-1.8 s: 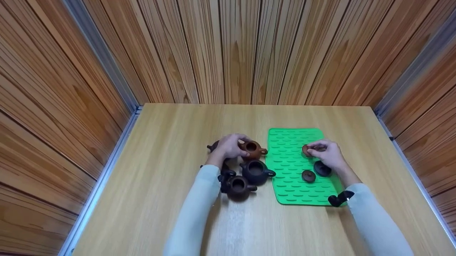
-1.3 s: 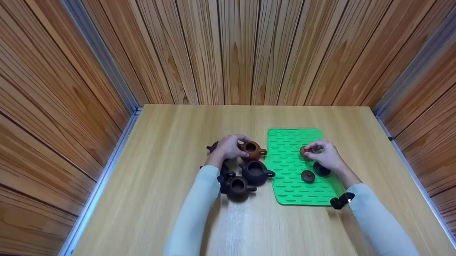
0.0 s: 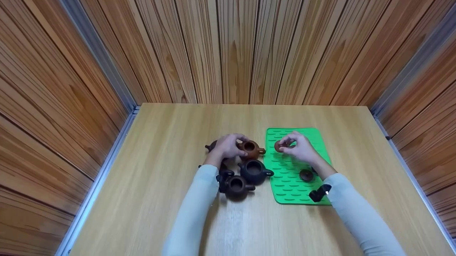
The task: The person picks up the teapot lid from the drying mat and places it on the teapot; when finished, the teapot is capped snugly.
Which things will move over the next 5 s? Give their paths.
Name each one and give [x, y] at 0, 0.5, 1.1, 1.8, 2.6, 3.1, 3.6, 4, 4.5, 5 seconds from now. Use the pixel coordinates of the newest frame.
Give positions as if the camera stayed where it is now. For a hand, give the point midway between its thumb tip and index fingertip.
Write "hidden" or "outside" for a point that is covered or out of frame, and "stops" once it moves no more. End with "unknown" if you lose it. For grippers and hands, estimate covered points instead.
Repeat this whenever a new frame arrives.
reddish-brown clay teapot lid: [280, 146] [268, 144] [257, 142] [251, 142] [250, 145] stops
right hand: [283, 147] [271, 146] [259, 142] [255, 141] [254, 144] stops

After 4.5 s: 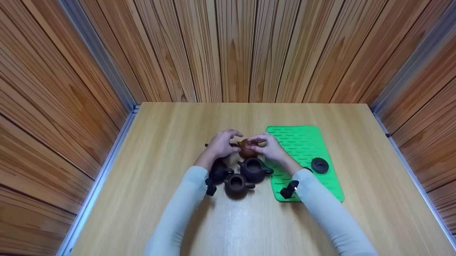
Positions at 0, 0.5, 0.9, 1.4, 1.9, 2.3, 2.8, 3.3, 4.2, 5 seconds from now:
left hand: [245, 143] [242, 145] [246, 156] [252, 163] stops
right hand: [253, 144] [253, 144] [253, 144] [253, 144] [253, 145] [253, 145] [253, 144] [255, 144] [267, 148] [294, 157]

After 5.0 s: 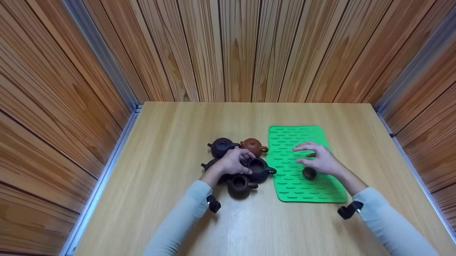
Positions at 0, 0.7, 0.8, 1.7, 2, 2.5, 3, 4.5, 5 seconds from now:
large black teapot lid: [323, 165] [323, 165] [323, 165] [323, 165] [323, 166] [323, 165] [323, 166] [300, 162] [285, 159]
right hand: [298, 157] [318, 161] [319, 161] [325, 164] [326, 164] [327, 163] [327, 163] [303, 162] [287, 160]

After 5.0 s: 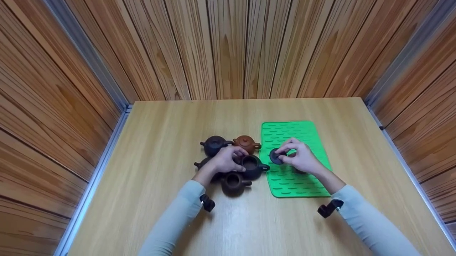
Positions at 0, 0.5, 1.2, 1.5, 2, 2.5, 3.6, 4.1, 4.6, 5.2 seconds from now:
large black teapot lid: [278, 156] [264, 156] [252, 159] [251, 160] [251, 162] stops
left hand: [249, 164] [250, 164] [249, 163] [249, 163] [250, 163] [250, 164] [249, 161] [245, 161] [238, 166] [230, 178]
right hand: [280, 156] [266, 156] [255, 158] [254, 160] stops

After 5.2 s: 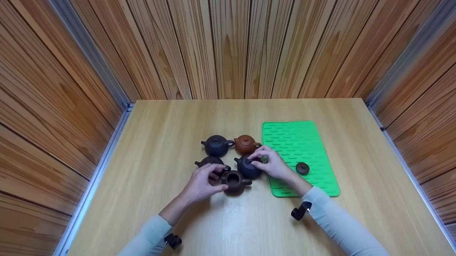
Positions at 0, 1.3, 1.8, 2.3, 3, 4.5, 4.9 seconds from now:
right hand: [253, 162] [253, 162] [253, 162] [261, 162] [285, 163] [304, 168] [305, 168]

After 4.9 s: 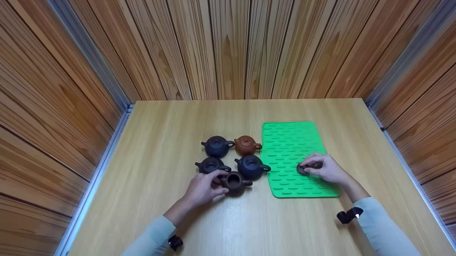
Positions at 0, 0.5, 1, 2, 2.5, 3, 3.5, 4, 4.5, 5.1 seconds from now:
small dark brown teapot lid: [303, 169] [303, 169] [301, 168] [281, 170] [268, 170] [256, 167] [243, 169] [236, 173] [234, 179] [233, 181]
right hand: [306, 169] [306, 169] [303, 169] [283, 172] [270, 171] [257, 168] [246, 169] [239, 173] [237, 179] [236, 180]

